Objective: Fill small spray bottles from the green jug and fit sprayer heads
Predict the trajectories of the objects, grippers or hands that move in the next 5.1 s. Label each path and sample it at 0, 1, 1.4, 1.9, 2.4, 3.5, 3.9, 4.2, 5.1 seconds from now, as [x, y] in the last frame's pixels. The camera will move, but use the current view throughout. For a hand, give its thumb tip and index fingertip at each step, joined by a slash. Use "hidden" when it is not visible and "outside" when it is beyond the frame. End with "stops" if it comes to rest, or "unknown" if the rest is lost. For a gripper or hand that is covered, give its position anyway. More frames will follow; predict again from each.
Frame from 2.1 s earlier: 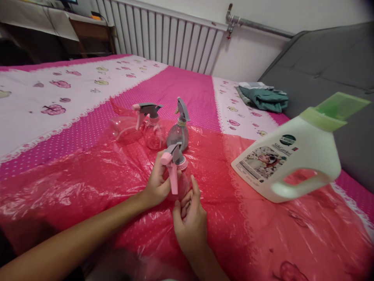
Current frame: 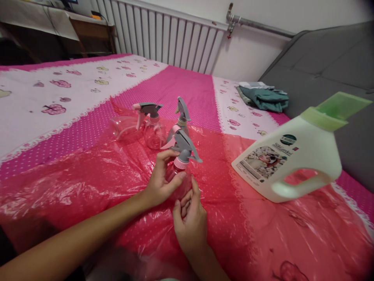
grey and pink sprayer head: [183, 144] [186, 146] [187, 146] [185, 148] [187, 151] [186, 151] [187, 153] [186, 152] [185, 150]
left hand: [183, 174]/[178, 155] [181, 174]/[180, 158] [181, 174]/[182, 159] [183, 174]/[188, 162] [180, 173]/[188, 168] [180, 173]/[194, 163] [177, 172]/[182, 166] [178, 171]/[175, 155] [174, 171]/[178, 158]

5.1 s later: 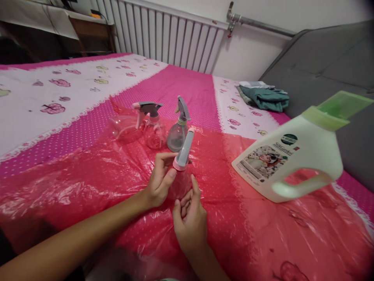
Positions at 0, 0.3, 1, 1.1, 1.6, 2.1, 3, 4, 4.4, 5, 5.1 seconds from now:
grey and pink sprayer head: [185, 149] [186, 148] [180, 144] [180, 144] [182, 143] [176, 146] [182, 143] [182, 148] stops
left hand: [174, 171]/[178, 158] [175, 169]/[182, 156] [176, 169]/[177, 161] [176, 169]/[177, 161] [177, 170]/[175, 164] [177, 171]/[171, 165] [177, 172]/[177, 157] [178, 172]/[189, 164] [178, 171]/[192, 166] [179, 171]/[180, 152] [179, 171]/[181, 153]

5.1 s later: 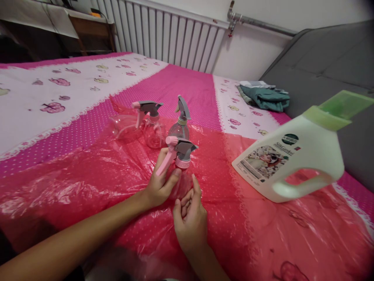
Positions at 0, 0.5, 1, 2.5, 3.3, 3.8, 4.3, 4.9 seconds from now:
left hand: [180, 171]/[181, 152] [178, 172]/[176, 158] [174, 173]/[175, 161] [177, 169]/[179, 156] [179, 176]/[177, 163] [174, 174]/[172, 166] [182, 171]/[182, 155] [176, 172]/[183, 155]

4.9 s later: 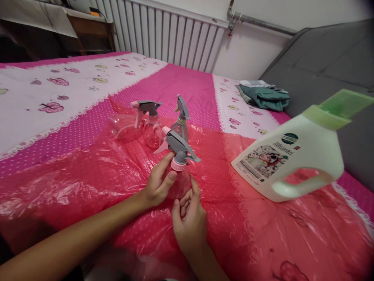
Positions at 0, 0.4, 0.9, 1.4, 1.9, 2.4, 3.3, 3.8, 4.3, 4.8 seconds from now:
grey and pink sprayer head: [178, 146] [177, 150] [177, 154] [182, 156] [184, 156] [184, 155] [183, 154] [183, 153] [185, 151] [184, 148]
left hand: [175, 172]/[182, 155] [174, 172]/[176, 156] [173, 172]/[175, 163] [180, 176]/[173, 157] [180, 175]/[176, 156] [172, 173]/[172, 158] [178, 172]/[181, 158] [173, 173]/[177, 157] [172, 170]/[177, 157] [176, 170]/[183, 156]

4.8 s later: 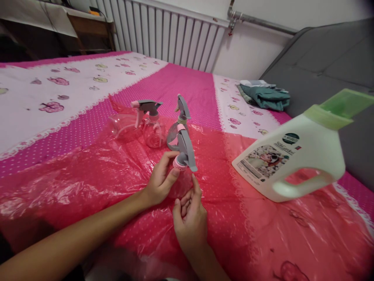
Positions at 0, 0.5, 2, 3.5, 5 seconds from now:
grey and pink sprayer head: [185, 148] [181, 147] [181, 156] [185, 153] [182, 149]
left hand: [177, 170]/[183, 156] [179, 171]/[181, 160] [174, 172]/[170, 159] [180, 173]/[177, 150] [182, 176]/[177, 156]

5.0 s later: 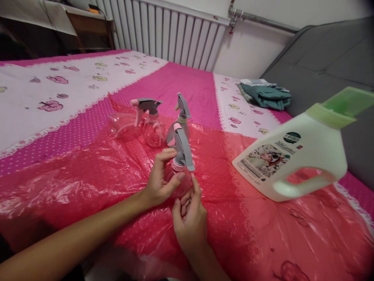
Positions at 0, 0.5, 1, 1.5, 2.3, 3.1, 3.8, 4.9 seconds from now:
left hand: [182, 176]/[177, 155] [175, 172]/[173, 157] [179, 173]/[172, 159] [178, 176]/[169, 160] [173, 169]/[174, 158] [174, 167]/[179, 159] [178, 172]/[178, 154] [175, 172]/[169, 162]

